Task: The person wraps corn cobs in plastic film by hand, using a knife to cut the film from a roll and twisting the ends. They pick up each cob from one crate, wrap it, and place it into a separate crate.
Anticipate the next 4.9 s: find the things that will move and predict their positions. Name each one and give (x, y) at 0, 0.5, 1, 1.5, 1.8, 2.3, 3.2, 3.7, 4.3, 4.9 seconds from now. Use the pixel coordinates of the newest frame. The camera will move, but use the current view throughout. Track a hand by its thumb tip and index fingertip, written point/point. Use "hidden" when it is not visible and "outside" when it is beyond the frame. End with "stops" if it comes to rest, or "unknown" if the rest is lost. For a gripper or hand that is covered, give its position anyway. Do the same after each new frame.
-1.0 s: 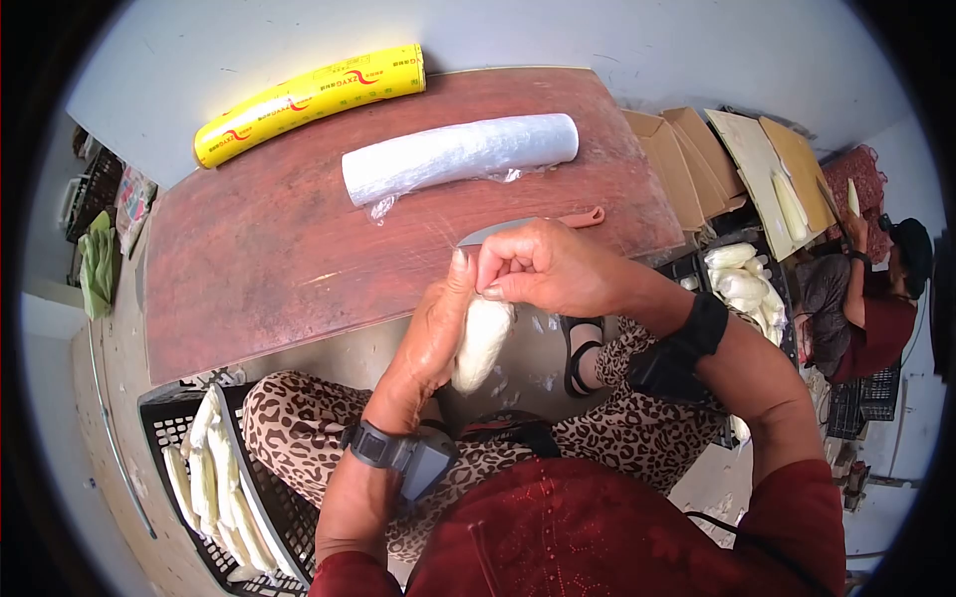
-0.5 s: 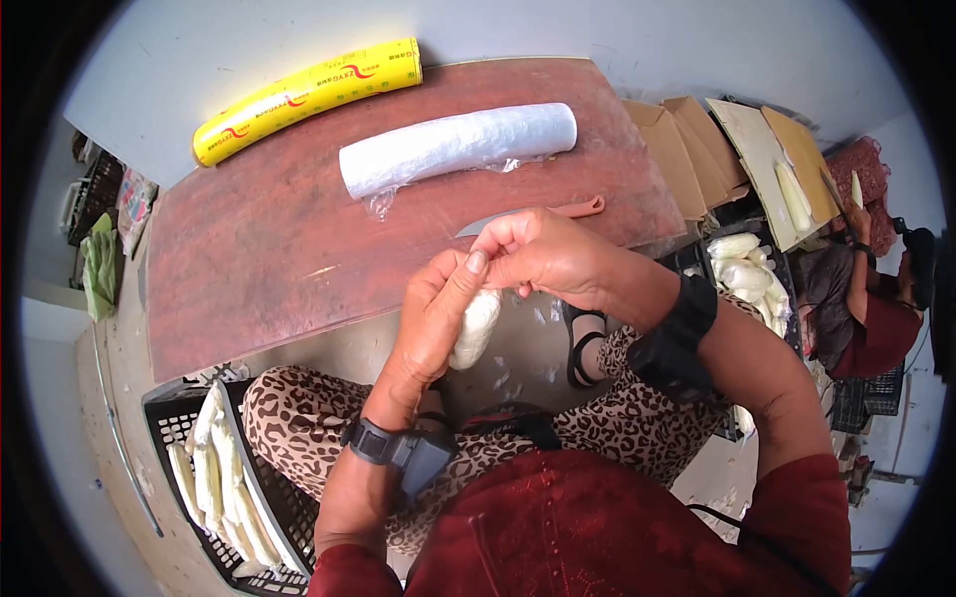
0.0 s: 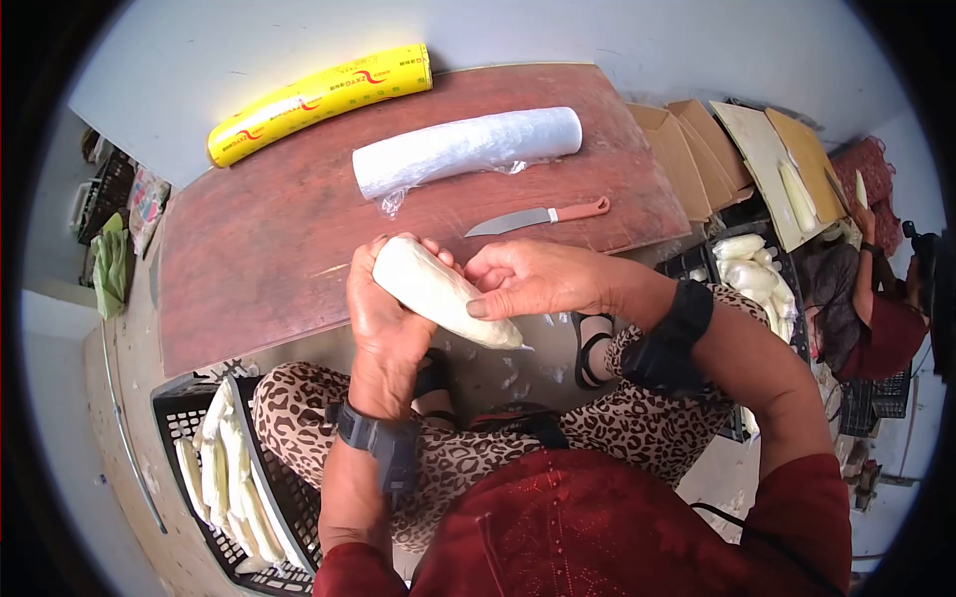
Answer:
plastic-wrapped corn cob: (444, 293) (429, 301) (416, 380) (271, 410) (189, 479) (236, 527) (238, 535) stops
left hand: (384, 240)/(410, 242) (352, 233)/(372, 221) (416, 435)/(346, 352) (282, 465)/(243, 425) (203, 495)/(196, 498) (250, 543)/(243, 539) (279, 320)/(255, 286) (511, 271)/(500, 245) (542, 278)/(528, 250) (547, 263)/(526, 244)
right hand: (470, 309)/(467, 294) (457, 331)/(455, 324) (438, 393)/(420, 372) (398, 291)/(400, 326) (420, 292)/(424, 303) (434, 295)/(435, 301) (463, 285)/(456, 282) (496, 238)/(487, 230) (492, 243)/(484, 247) (443, 298)/(434, 301)

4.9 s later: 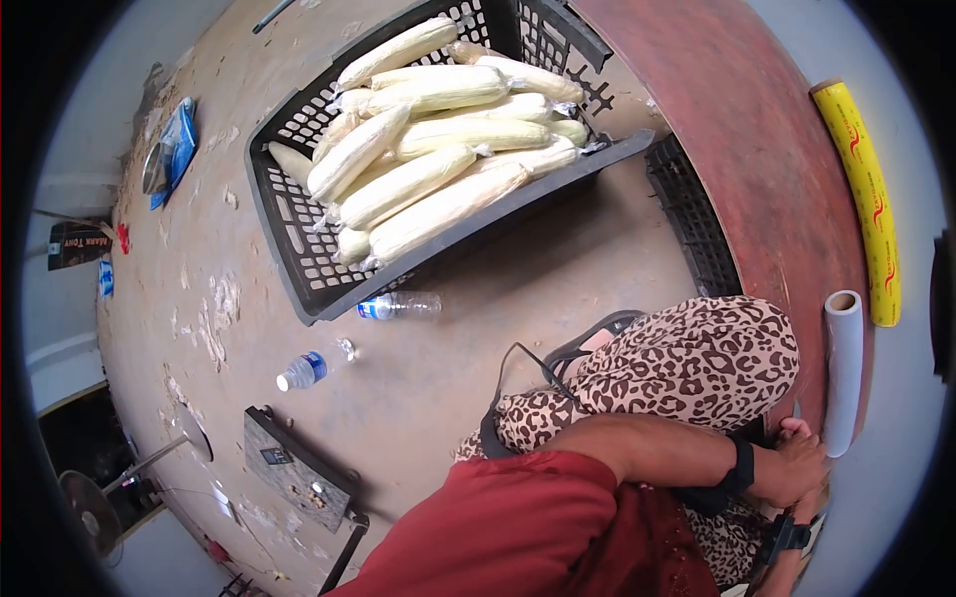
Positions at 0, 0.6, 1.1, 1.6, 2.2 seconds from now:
left hand: (792, 483)/(802, 464) (797, 475)/(802, 464) (796, 481)/(804, 469) (816, 507)/(818, 498) (454, 384)/(447, 388)

